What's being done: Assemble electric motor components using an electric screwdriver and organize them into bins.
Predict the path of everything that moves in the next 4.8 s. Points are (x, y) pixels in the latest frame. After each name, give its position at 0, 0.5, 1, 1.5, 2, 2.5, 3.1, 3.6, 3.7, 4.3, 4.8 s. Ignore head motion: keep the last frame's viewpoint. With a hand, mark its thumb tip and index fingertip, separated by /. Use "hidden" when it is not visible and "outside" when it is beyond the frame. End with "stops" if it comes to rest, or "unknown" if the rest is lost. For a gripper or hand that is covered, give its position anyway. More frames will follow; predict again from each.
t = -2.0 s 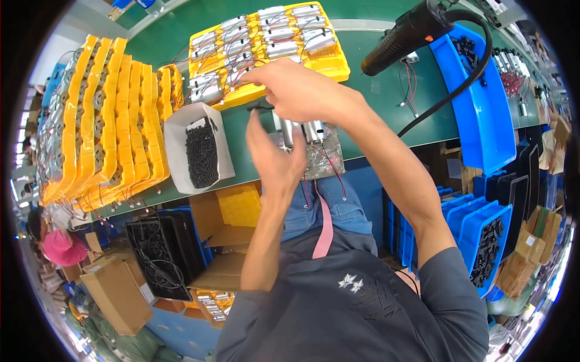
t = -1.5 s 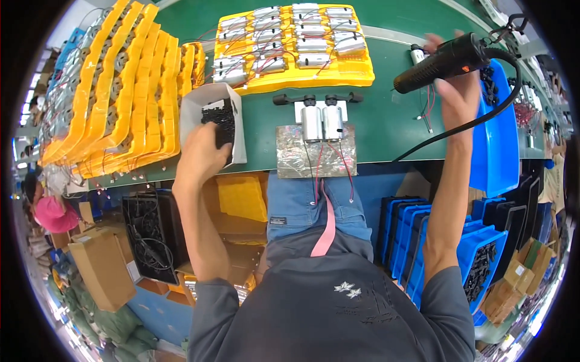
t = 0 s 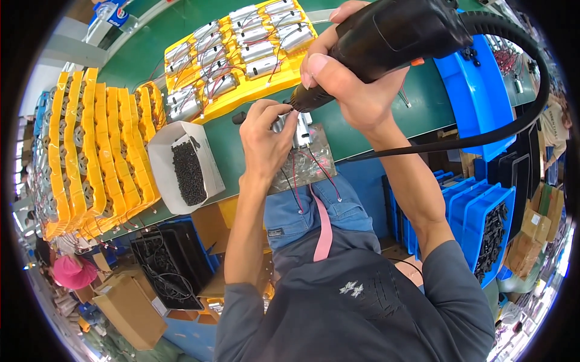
black electric screwdriver: (381, 43) (319, 36) (315, 37) (309, 37) (302, 40) (408, 53) (411, 102) (411, 83) (409, 83) (401, 88) (282, 41)
left hand: (294, 116)/(288, 111) (287, 114)/(285, 108) (282, 118)/(285, 108) (307, 121)/(289, 101) (306, 119)/(290, 102) (257, 128)/(231, 113) (199, 169)/(196, 170) (231, 158)/(225, 157) (256, 155)/(249, 151) (274, 146)/(269, 142) (265, 116)/(259, 111)
right hand: (311, 64)/(344, 6) (275, 58)/(283, 28) (273, 58)/(281, 34) (263, 57)/(272, 33) (260, 63)/(268, 39) (353, 62)/(381, 10) (355, 116)/(387, 62) (343, 101)/(378, 19) (331, 104)/outside (311, 126)/(344, 12) (226, 76)/(235, 35)

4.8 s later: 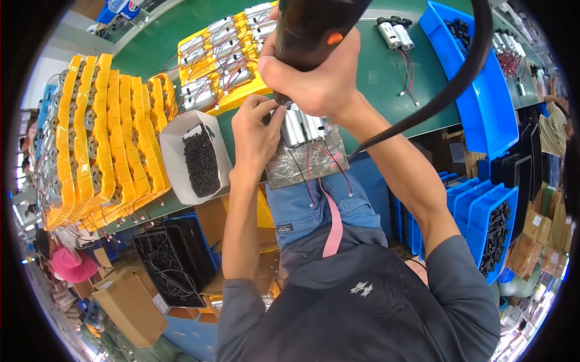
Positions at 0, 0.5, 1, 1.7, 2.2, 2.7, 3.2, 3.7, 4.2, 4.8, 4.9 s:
black electric screwdriver: (310, 33) (300, 33) (311, 36) (371, 46) (376, 57) (389, 63) (432, 99) (438, 133) (438, 149) stops
left hand: (282, 108)/(276, 103) (280, 111)/(276, 106) (286, 112)/(276, 110) (288, 114)/(280, 112) (292, 102)/(292, 102) (306, 99)/(304, 93) (320, 126)/(324, 121) (329, 145)/(327, 138) (326, 153)/(323, 145) (322, 156)/(319, 150) (321, 156)/(318, 149)
right hand: (262, 57)/(272, 20) (264, 52)/(273, 14) (270, 54)/(279, 20) (310, 63)/(327, 31) (336, 62)/(357, 18) (367, 56)/(381, 22) (426, 89)/(435, 49) (434, 130)/(450, 79) (401, 155)/(432, 97) (391, 160)/(426, 104) (387, 160)/(425, 103)

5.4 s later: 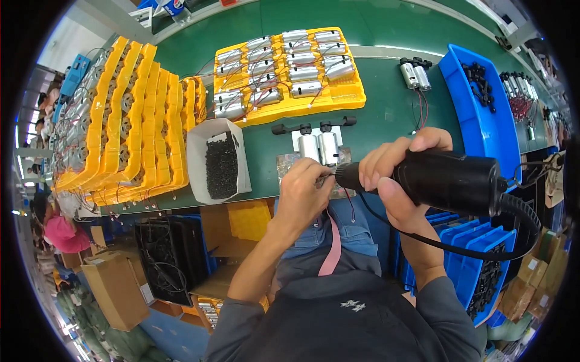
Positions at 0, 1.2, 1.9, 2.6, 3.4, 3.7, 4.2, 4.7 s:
black electric screwdriver: (426, 180) (344, 73) (324, 71) (309, 69) (426, 121) (410, 110) (362, 107) (362, 107)
pair of silver motors with black arms: (318, 146) (318, 146) (318, 146) (318, 146) (323, 148) (318, 151) (306, 144) (375, 58)
left hand: (331, 178)/(327, 173) (300, 139)/(303, 129) (322, 142)/(308, 119) (320, 139)/(307, 122) (340, 125)/(327, 117) (348, 116)/(334, 118) (281, 96)/(276, 111) (392, 35)/(382, 36)
right hand: (375, 183)/(413, 139) (308, 83)/(317, 72) (295, 89)/(304, 71) (291, 92)/(295, 73) (393, 154)/(389, 107) (355, 159)/(349, 144) (342, 152)/(342, 139) (344, 168)/(352, 161)

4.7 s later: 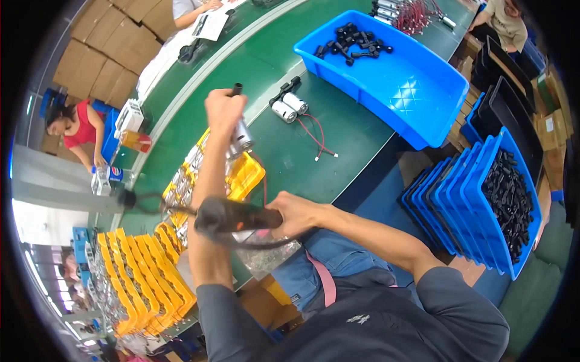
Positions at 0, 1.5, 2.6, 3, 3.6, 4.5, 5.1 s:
pair of silver motors with black arms: (239, 137) (277, 122) (273, 119) stops
silver motor with wires: hidden hidden (229, 141) (214, 161) (208, 172) (244, 265) (216, 265)
black plastic crank arm: hidden hidden hidden hidden (360, 35) (249, 275) (266, 294)
left hand: (244, 97)/(241, 104) (280, 92)/(271, 89) (250, 152)/(239, 133) (227, 154)/(209, 147) (209, 164)/(198, 167) (259, 273)/(253, 249) (222, 272)/(222, 253)
right hand: (276, 231)/(282, 220) (310, 249)/(305, 241) (294, 205)/(286, 187) (325, 100)/(317, 86) (361, 45)/(366, 44) (267, 269)/(276, 256) (275, 297)/(281, 288)

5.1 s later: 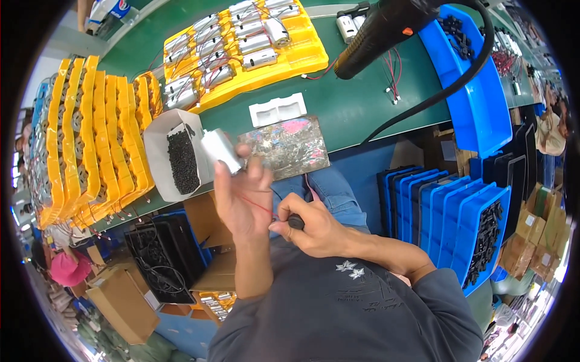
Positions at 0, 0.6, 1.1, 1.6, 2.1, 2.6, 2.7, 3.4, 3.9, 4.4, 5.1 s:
silver motor with wires: (221, 151) (293, 185) (311, 183) (304, 177) (295, 173) (289, 116) (292, 113) (292, 118) stops
black plastic crank arm: (295, 222) (341, 168) (332, 153) (327, 148) (303, 144) hidden hidden hidden (301, 90) stops
silver motor with wires: (276, 31) (276, 31) (276, 31) (276, 31) (276, 31) (276, 31) (276, 31) (276, 31) (249, 17) (212, 2) (280, 171)
black plastic crank arm: hidden hidden hidden hidden hidden hidden hidden hidden hidden (451, 52) (551, 129)
left hand: (217, 165)/(224, 138) (287, 198)/(280, 164) (318, 197)/(301, 163) (307, 189)/(312, 169) (304, 182)/(281, 157) (308, 129)/(280, 114) (306, 127)/(280, 114) (296, 127)/(267, 108) (278, 38)/(265, 21) (225, 2)/outside (297, 185)/(271, 157)
right hand: (275, 226)/(286, 215) (335, 156)/(320, 147) (332, 154)/(321, 139) (325, 153)/(318, 133) (308, 150)/(301, 139) (296, 96)/(289, 91) (296, 94)/(290, 89) (292, 92)/(283, 83) (455, 133)/(451, 122) (456, 62)/(456, 51) (524, 126)/(519, 107)

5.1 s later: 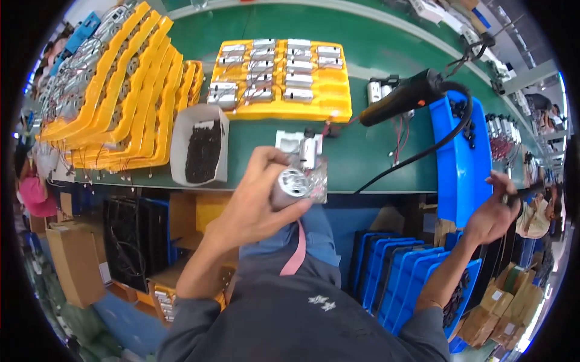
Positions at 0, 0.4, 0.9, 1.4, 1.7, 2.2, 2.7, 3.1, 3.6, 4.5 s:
silver motor with wires: (290, 188) (254, 227) (253, 201) (283, 218) (297, 223) (294, 223) (289, 235) (295, 215) (287, 153) (287, 151)
black plastic crank arm: (523, 193) (313, 162) (307, 193) (329, 202) (324, 199) (324, 205) (322, 187) (324, 196) (290, 129) (287, 132)
left hand: (301, 203)/(287, 175) (302, 238)/(284, 206) (274, 204)/(264, 192) (296, 229)/(292, 203) (306, 234)/(306, 217) (300, 226)/(305, 231) (281, 210)/(314, 247) (306, 225)/(300, 200) (297, 160)/(276, 146) (295, 152)/(273, 138)
right hand: (498, 192)/(496, 176) (304, 194)/(321, 171) (320, 193)/(325, 173) (329, 207)/(322, 186) (328, 208)/(320, 188) (325, 214)/(317, 199) (328, 226)/(311, 226) (321, 202)/(307, 180) (291, 134)/(290, 124) (292, 133)/(291, 125)

